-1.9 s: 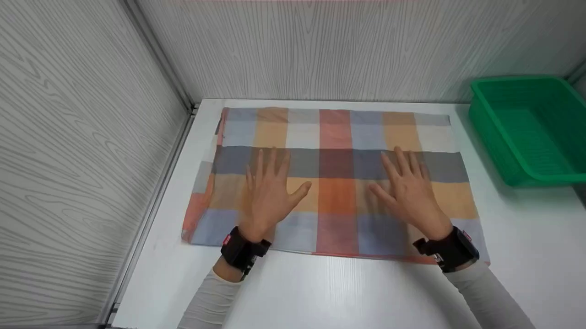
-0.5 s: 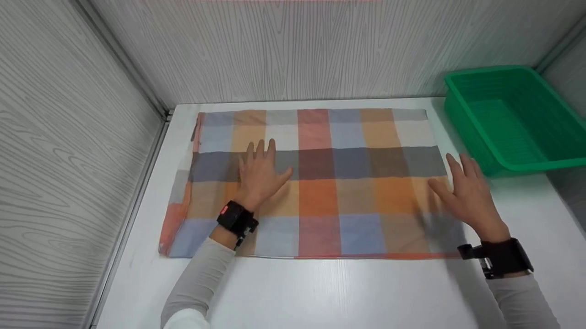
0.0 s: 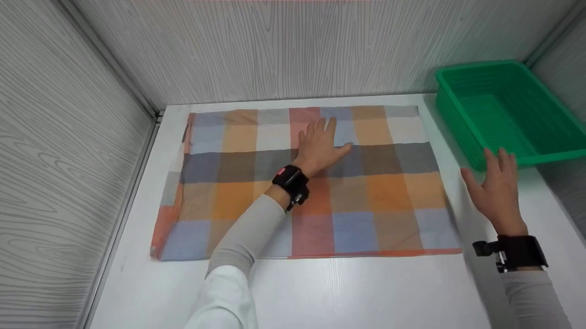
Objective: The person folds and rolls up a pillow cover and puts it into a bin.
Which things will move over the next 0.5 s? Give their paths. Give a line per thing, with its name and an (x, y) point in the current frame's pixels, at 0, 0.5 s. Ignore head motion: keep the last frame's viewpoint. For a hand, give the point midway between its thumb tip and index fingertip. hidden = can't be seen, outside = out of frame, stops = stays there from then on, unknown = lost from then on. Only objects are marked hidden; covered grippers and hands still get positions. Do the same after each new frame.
left hand: (339, 126) (409, 117)
right hand: (471, 156) (506, 155)

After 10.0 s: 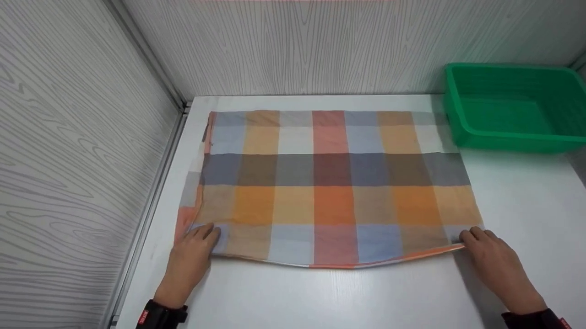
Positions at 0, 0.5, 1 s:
left hand: (208, 233) (183, 234) (168, 226)
right hand: (462, 241) (480, 240) (500, 232)

